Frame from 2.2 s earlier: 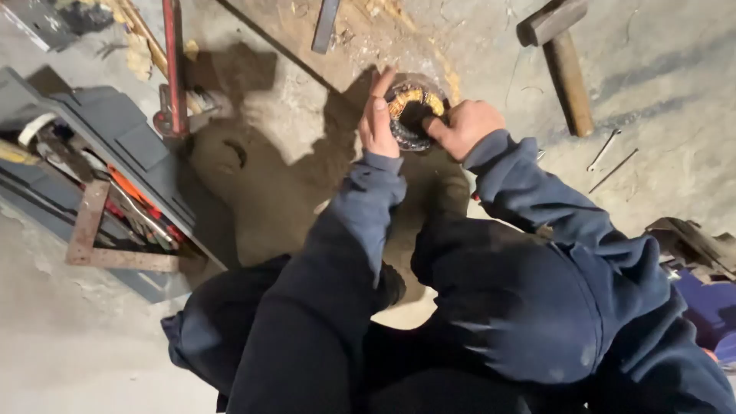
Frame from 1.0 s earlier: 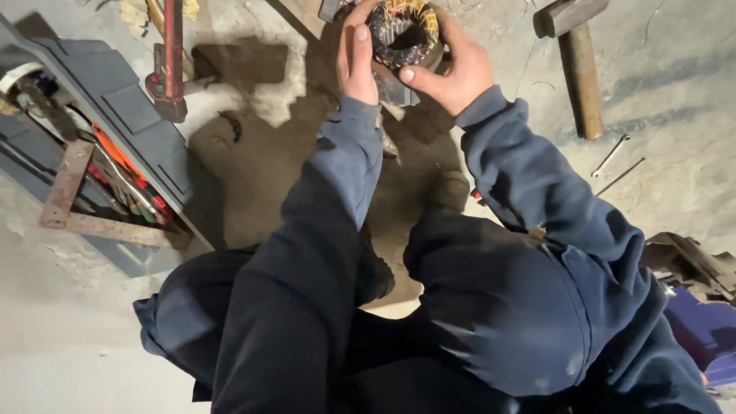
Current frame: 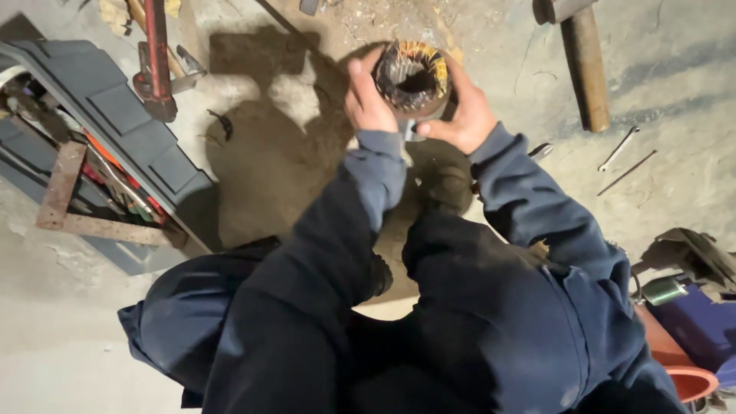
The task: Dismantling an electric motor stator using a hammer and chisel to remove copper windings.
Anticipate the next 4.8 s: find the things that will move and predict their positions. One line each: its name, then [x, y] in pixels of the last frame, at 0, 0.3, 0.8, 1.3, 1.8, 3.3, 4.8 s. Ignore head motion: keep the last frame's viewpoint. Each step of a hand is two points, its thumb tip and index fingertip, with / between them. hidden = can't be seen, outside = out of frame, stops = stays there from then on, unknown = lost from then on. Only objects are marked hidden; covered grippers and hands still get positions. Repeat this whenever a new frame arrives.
motor stator with copper windings: [412, 85] [427, 98] [448, 92] [466, 108] [372, 125] [364, 99] [352, 121]
flat steel chisel: [309, 5] [309, 5] [309, 5] [309, 5] hidden outside [268, 44]
wooden-handled club hammer: [580, 46] [580, 46] [580, 46] [580, 46] [580, 46] [580, 46] [554, 49]
left hand: [356, 68]/[382, 49] [388, 105]/[390, 82] [401, 62]/[388, 56] unknown
right hand: [417, 131]/[438, 49] [449, 105]/[465, 55] [442, 112]/[484, 32] [486, 117]/[499, 64] [403, 171]/[435, 95] [418, 141]/[423, 91] [544, 80]/[572, 78]

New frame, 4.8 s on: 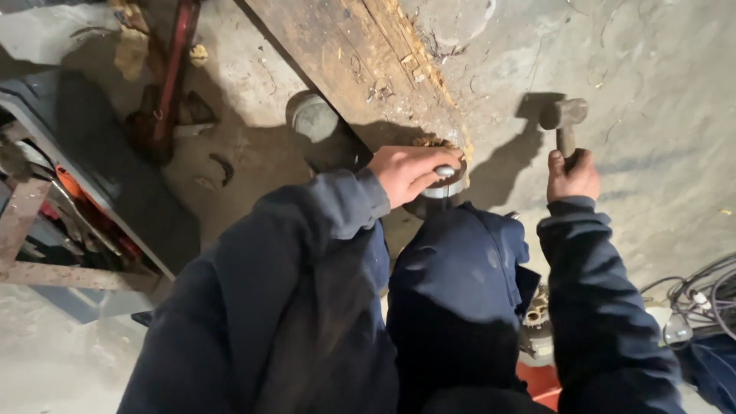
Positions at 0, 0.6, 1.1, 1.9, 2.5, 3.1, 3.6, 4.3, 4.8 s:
flat steel chisel: [444, 173] [443, 173] [442, 174] [441, 162] [443, 159] [445, 157] [443, 155] [429, 109] [392, 124]
wooden-handled club hammer: [565, 132] [490, 192] [505, 183] [514, 194] [493, 179] [675, 228] [619, 257] [537, 130] [539, 124]
left hand: [440, 177]/[455, 163] [442, 185]/[457, 165] [438, 178]/[453, 160] [442, 168]/[448, 153] [440, 165]/[449, 149] [439, 163]/[450, 144] [440, 163]/[451, 146] [438, 118]/[438, 110] [415, 138]/[405, 121]
right hand: [554, 157]/[573, 158] [508, 234]/[519, 190] [508, 223]/[521, 176] [509, 229]/[531, 194] [511, 225]/[527, 192] [585, 256]/[607, 236] [564, 248]/[608, 209] [527, 147]/[527, 146] [528, 146]/[545, 132]

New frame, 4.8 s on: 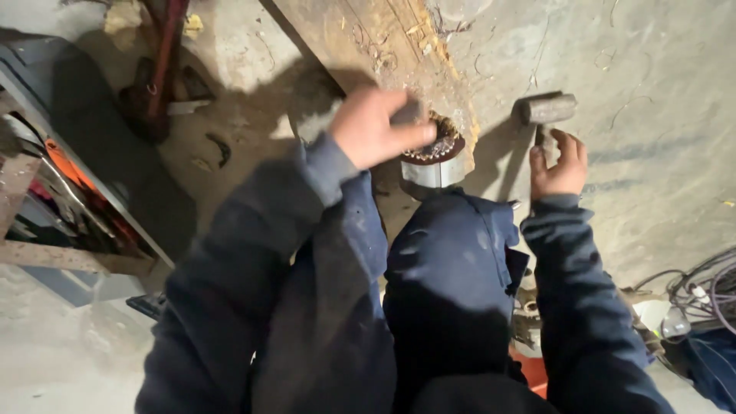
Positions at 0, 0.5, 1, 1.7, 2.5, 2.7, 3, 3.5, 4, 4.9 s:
motor stator with copper windings: [434, 155] [440, 159] [449, 162] [448, 167] [457, 168] [457, 170] [447, 167] stops
flat steel chisel: [407, 113] hidden hidden [461, 122] [465, 132] [471, 139] [474, 149] [467, 141] [468, 125] [458, 132]
wooden-handled club hammer: [545, 127] [545, 139] [545, 139] [545, 139] [545, 139] [545, 139] [545, 139] [543, 132] [589, 141] [517, 124]
left hand: [429, 128]/[419, 111] [423, 189]/[425, 147] [404, 181]/[445, 167] [462, 133]/[477, 120] [465, 140]/[481, 118] [474, 146]/[486, 127] [471, 151]/[480, 135] [467, 149]/[472, 133] [471, 137]/[473, 125] [455, 140]/[464, 123]
right hand: [533, 148]/[550, 135] [440, 201]/[466, 132] [485, 183]/[465, 148] [476, 191]/[475, 162] [478, 192]/[479, 165] [479, 194]/[479, 166] [537, 154]/[539, 147] [525, 152]/[551, 144] [573, 167]/[565, 153] [526, 172]/[547, 125]

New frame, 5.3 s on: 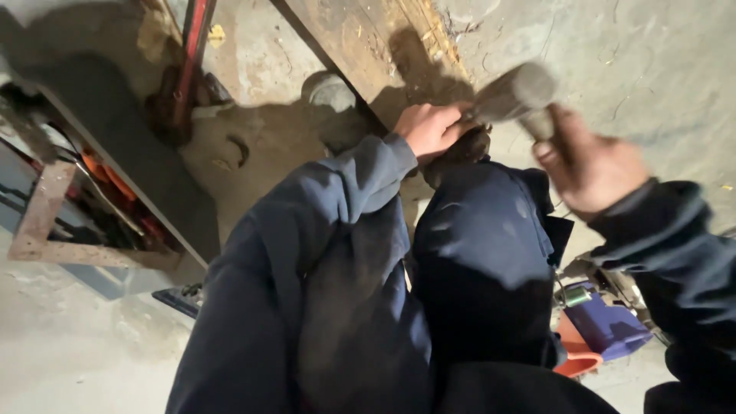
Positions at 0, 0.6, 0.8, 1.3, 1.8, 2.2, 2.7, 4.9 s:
flat steel chisel: [466, 116] [467, 117] [466, 121] [462, 116] [463, 119] [419, 92] [451, 133] hidden
wooden-handled club hammer: [524, 108] [666, 87] [599, 87] [601, 89] [541, 116] [532, 111] [531, 111] [555, 99]
left hand: [463, 123]/[469, 105] [470, 119]/[472, 106] [464, 121]/[465, 108] [464, 132]/[461, 115] [469, 128]/[460, 117] [436, 99]/[444, 90] [457, 140]/[465, 127] unknown
right hand: [545, 145]/[556, 104] [585, 146]/[580, 130] [591, 130]/[601, 104] [596, 121]/[590, 110] [548, 134]/[546, 130] [543, 130]/[540, 133] [546, 126]/[537, 134] [530, 95]/[535, 99]

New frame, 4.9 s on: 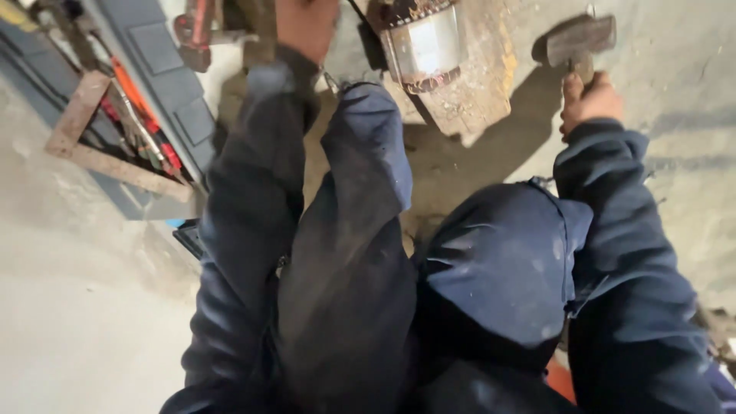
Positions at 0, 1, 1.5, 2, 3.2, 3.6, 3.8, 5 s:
flat steel chisel: hidden outside [361, 80] [380, 61] [403, 46] [406, 57] [402, 58] [380, 31]
wooden-handled club hammer: [580, 55] [565, 84] [568, 88] [533, 72] [434, 41] [443, 70] [568, 18] [525, 104]
right hand: [568, 72]/[576, 81] [553, 105]/[582, 104] [557, 104]/[591, 99] [535, 106]/[564, 90] [447, 103]/[473, 70] [454, 99]/[477, 60] [464, 91]/[492, 30] [510, 127]/[508, 130]

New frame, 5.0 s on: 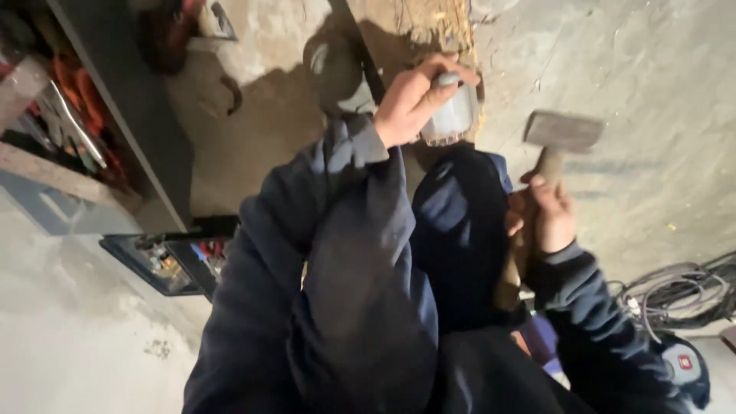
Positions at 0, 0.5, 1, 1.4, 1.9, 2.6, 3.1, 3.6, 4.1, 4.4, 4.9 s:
flat steel chisel: [446, 80] [376, 52] [402, 68] [415, 78] [420, 77] [444, 83] [449, 85] [463, 78] [462, 77] [454, 74] [449, 77]
wooden-handled club hammer: [551, 167] [516, 184] [515, 177] [516, 175] [518, 167] [461, 66] [490, 52] [546, 8] outside [525, 22] outside
left hand: [451, 93]/[465, 88] [385, 62]/[405, 58] [403, 63]/[418, 57] [425, 84]/[433, 81] [436, 83]/[441, 79] [458, 86]/[459, 73] [458, 86]/[458, 69] [469, 89]/[467, 62] [470, 91]/[463, 61] [461, 86]/[458, 62] [459, 91]/[461, 71]
right hand: [539, 184]/[530, 183] [509, 193]/[500, 196] [517, 183]/[502, 188] [517, 182]/[500, 187] [517, 179]/[505, 183] [483, 117]/[500, 74] [500, 109]/[530, 76] [543, 92]/[564, 55] [534, 95]/[557, 65] [526, 101]/[554, 73] [680, 127]/[713, 75]

